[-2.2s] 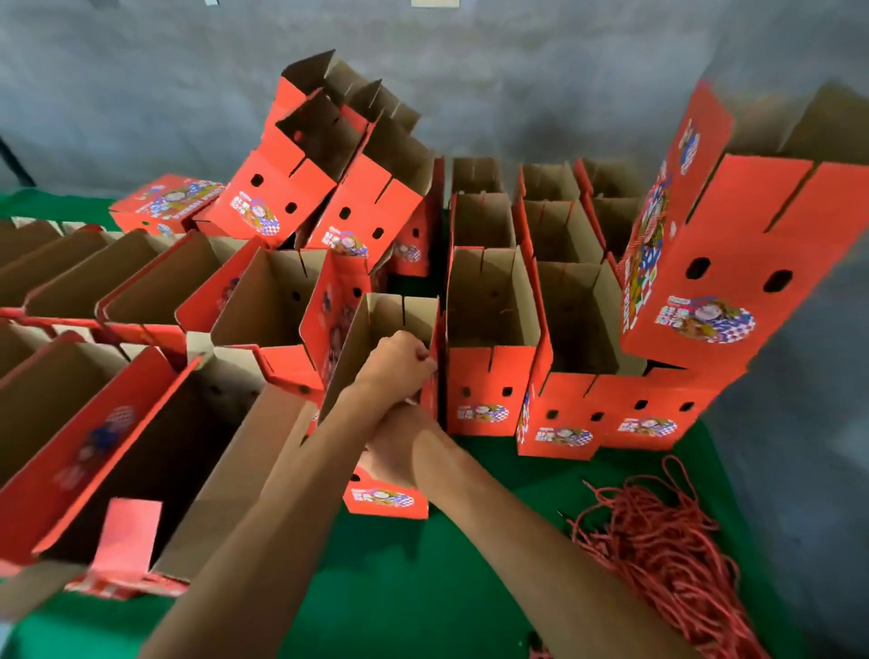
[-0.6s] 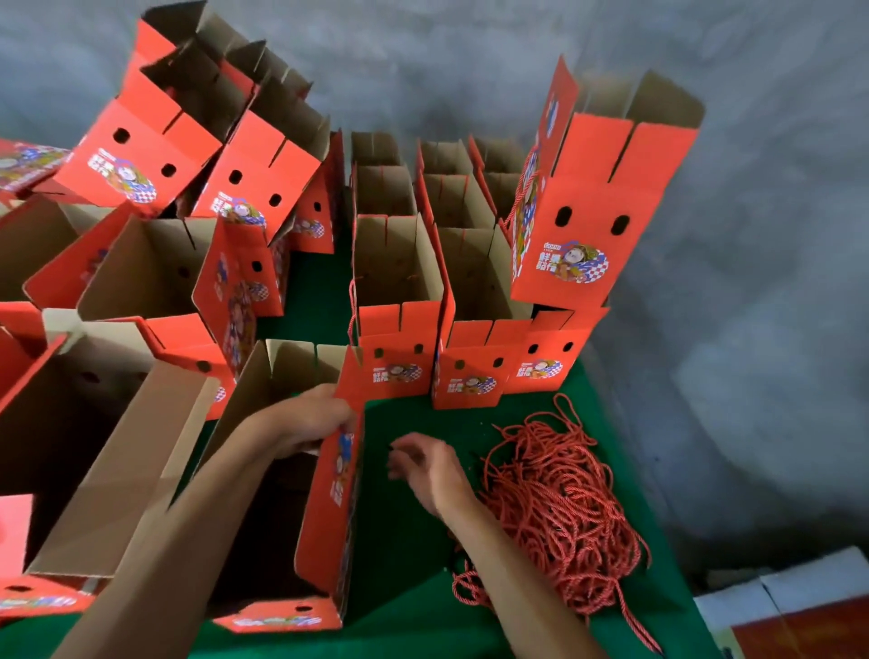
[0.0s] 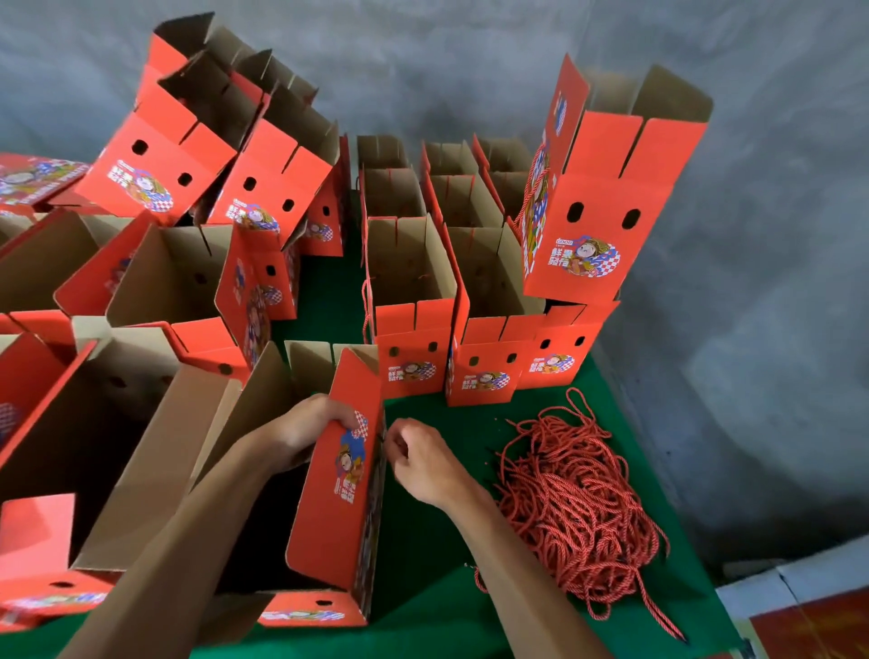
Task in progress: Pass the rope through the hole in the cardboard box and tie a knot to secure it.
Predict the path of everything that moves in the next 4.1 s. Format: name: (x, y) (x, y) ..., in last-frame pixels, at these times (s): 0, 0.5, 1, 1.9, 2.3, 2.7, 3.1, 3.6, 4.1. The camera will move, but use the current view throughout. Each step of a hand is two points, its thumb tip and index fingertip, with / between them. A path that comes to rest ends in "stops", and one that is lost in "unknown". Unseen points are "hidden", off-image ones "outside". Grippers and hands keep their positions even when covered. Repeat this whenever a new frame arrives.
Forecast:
orange cardboard box: (310, 489) (309, 490) (315, 480) (312, 476) (283, 475) (272, 471) (272, 473) (279, 471) (294, 470)
red rope: (390, 435) (390, 424) (407, 448) (414, 501) (392, 453) (379, 453) (356, 487) (360, 487) (374, 471)
left hand: (358, 426)/(364, 433) (358, 413)/(361, 431) (389, 445)/(386, 449) (375, 447)/(377, 475) (335, 444)/(349, 480) (302, 435)/(319, 461) (284, 433)/(308, 456) (299, 436)/(342, 483) (351, 505)/(362, 518)
right hand: (393, 446)/(392, 453) (391, 440)/(392, 444) (413, 468)/(410, 473) (439, 496)/(433, 496) (387, 492)/(396, 485) (358, 507)/(374, 508) (345, 500)/(344, 503) (355, 496)/(353, 507) (415, 493)/(408, 494)

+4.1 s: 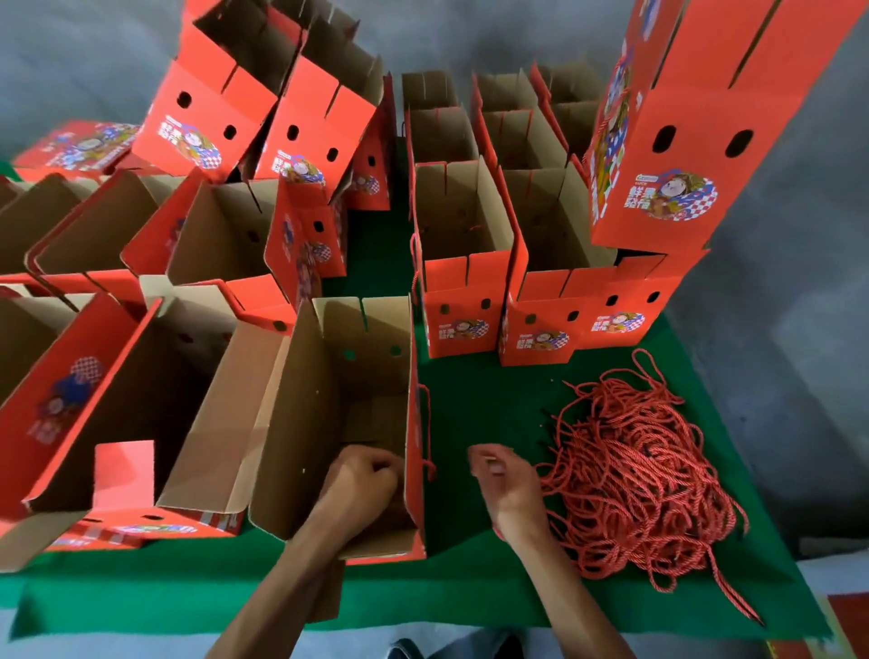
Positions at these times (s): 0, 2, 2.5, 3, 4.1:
orange cardboard box: (349, 428) hidden hidden (377, 428) (343, 414)
red rope: hidden (480, 417) (478, 428) (497, 422) (453, 422)
right hand: (468, 454)/(461, 454) (474, 414)/(470, 418) (476, 441)/(481, 456) (506, 385)/(503, 372) (422, 460)/(424, 472)

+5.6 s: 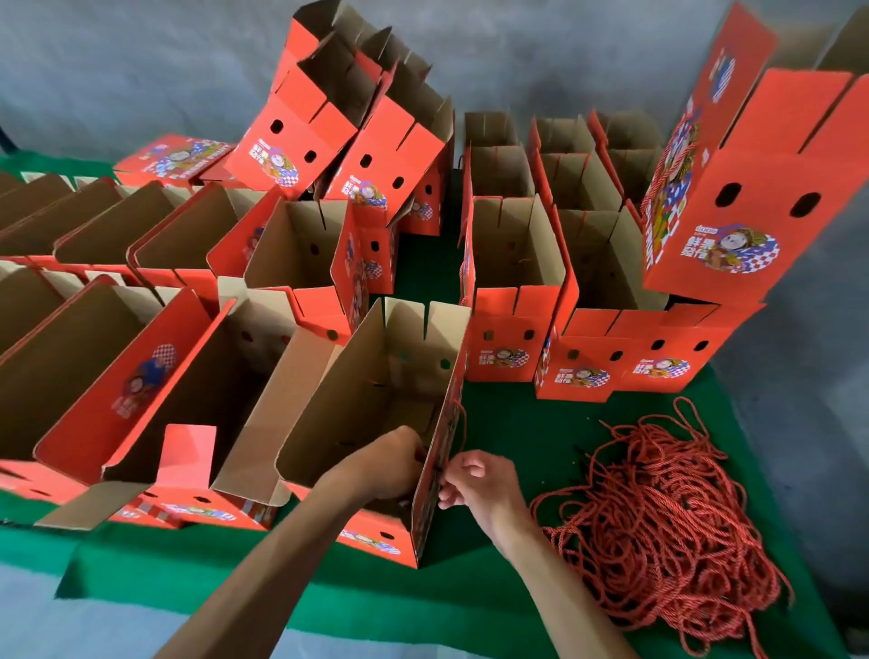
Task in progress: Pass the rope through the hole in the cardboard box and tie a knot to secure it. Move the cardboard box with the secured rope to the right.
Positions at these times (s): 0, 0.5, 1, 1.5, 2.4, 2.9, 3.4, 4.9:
orange cardboard box: (384, 428) (380, 431) (368, 421) (384, 376) (448, 213) (599, 160) (631, 193) (635, 192)
orange cardboard box: (394, 147) (394, 147) (394, 147) (394, 147) (394, 147) (394, 147) (394, 147) (407, 72)
red rope: hidden hidden hidden hidden (356, 231) (519, 141) (580, 113) hidden
red rope: (462, 428) (457, 428) (448, 418) (442, 379) hidden hidden hidden hidden
left hand: (437, 471)/(428, 480) (434, 460)/(425, 473) (418, 453)/(410, 446) (424, 387)/(418, 405) (492, 237)/(508, 230) (675, 138)/(690, 136) (567, 188)/(600, 101) (405, 33)/(396, 21)
right hand: (447, 473)/(446, 481) (435, 474)/(433, 482) (421, 466)/(420, 461) (415, 450)/(427, 448) (421, 363)/(431, 321) (559, 268)/(574, 238) (531, 287)/(527, 257) (467, 41)/(461, 56)

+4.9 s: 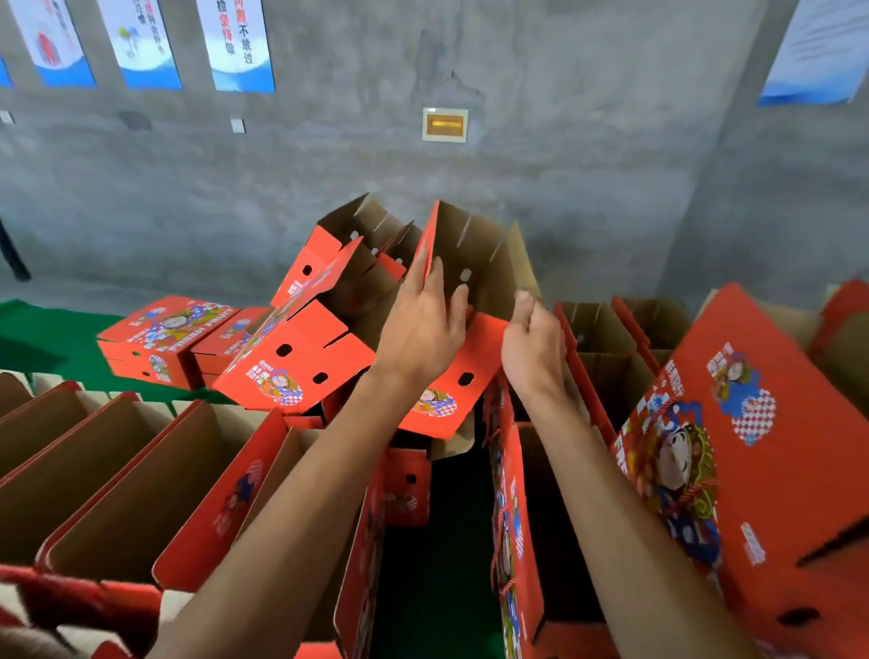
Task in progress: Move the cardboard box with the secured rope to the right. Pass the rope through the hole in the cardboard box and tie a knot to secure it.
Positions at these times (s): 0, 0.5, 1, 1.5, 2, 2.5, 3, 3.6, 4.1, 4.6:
orange cardboard box: (455, 326) (522, 575) outside outside outside outside outside outside outside outside
left hand: (457, 291)/(442, 271) (505, 410)/(498, 377) outside outside outside outside outside outside outside outside
right hand: (528, 295)/(514, 299) (660, 457)/(614, 428) outside outside outside outside outside outside outside outside

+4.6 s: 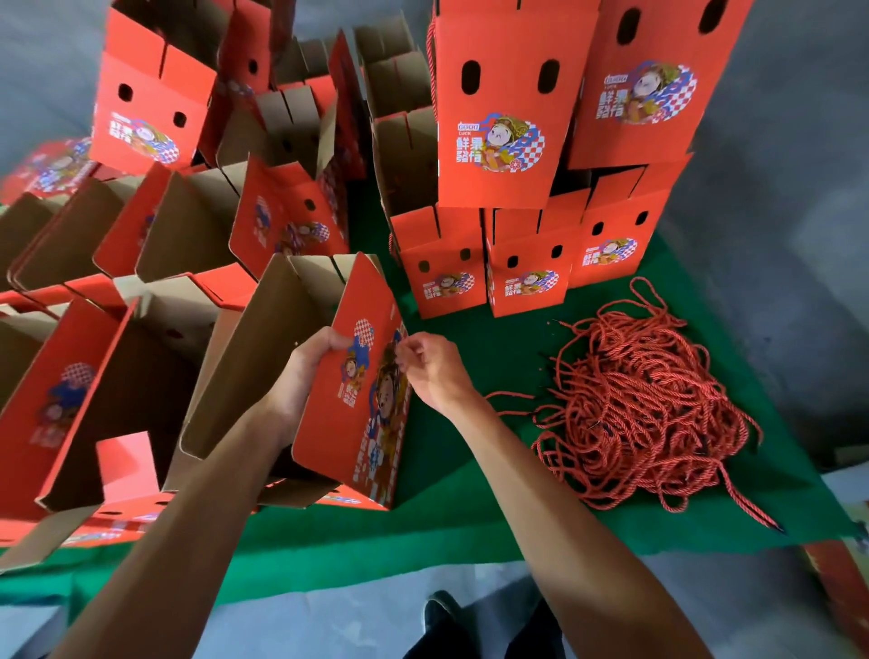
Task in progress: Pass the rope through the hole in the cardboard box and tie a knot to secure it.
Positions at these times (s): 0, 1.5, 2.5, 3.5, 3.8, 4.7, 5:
red rope: (502, 397) (448, 425) (465, 411) (473, 435) (486, 443) (431, 411) (427, 399)
left hand: (347, 339)/(376, 355) (353, 345)/(359, 350) (359, 379)/(357, 386) (361, 383)/(371, 389) (370, 384)/(377, 391) (396, 401)/(395, 401) (287, 353)/(331, 342)
right hand: (405, 356)/(400, 359) (491, 387)/(485, 403) (515, 411)/(521, 414) (398, 414)/(412, 404) (398, 412)/(408, 406) (470, 444)/(477, 423) (483, 415)/(480, 430)

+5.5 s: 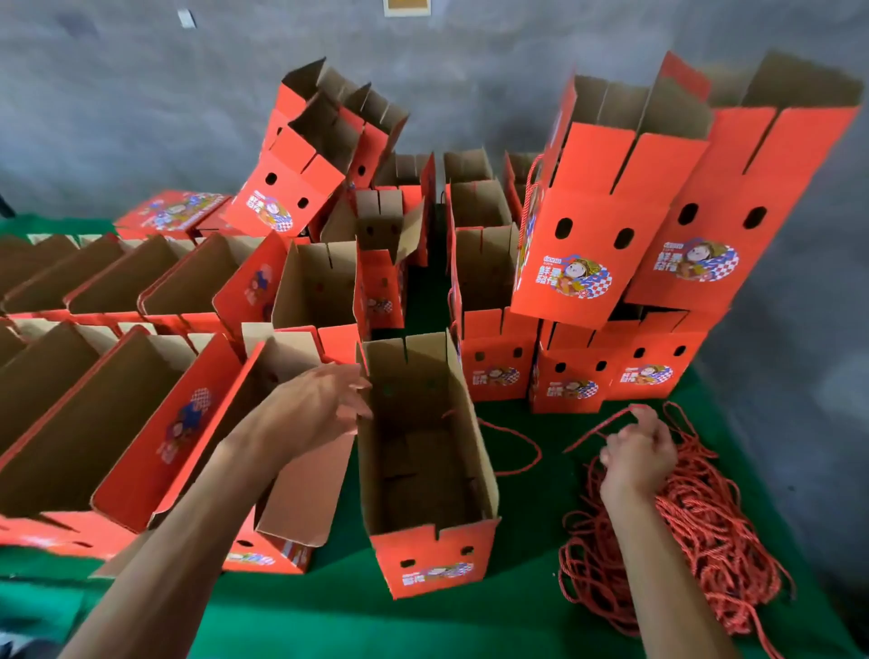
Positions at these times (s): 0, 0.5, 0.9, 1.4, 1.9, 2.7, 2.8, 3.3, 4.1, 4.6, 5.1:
orange cardboard box: (425, 462) (503, 438) (499, 465) (480, 484) (483, 483) (469, 475) (470, 475) (472, 472) (483, 471) (473, 468) (471, 469)
red rope: hidden hidden hidden hidden (615, 506) (540, 443) (538, 444) (548, 434) (551, 489) (548, 491) (536, 490)
left hand: (359, 414)/(376, 393) (495, 432)/(496, 424) (563, 424)/(563, 418) (550, 426)/(555, 419) (547, 441)/(549, 436) (505, 431)/(509, 440) (506, 432)/(509, 441) (537, 440)/(536, 452) (559, 393)/(574, 431) (518, 430)/(516, 453) (493, 420)/(502, 443)
right hand: (636, 416)/(628, 416) (684, 448)/(659, 453) (609, 459)/(590, 462) (590, 473)/(578, 485) (622, 513)/(615, 504) (541, 438)/(530, 437) (542, 444)/(531, 441) (540, 427)/(539, 437) (572, 592)/(556, 574) (550, 533)/(550, 536) (534, 492)/(530, 502)

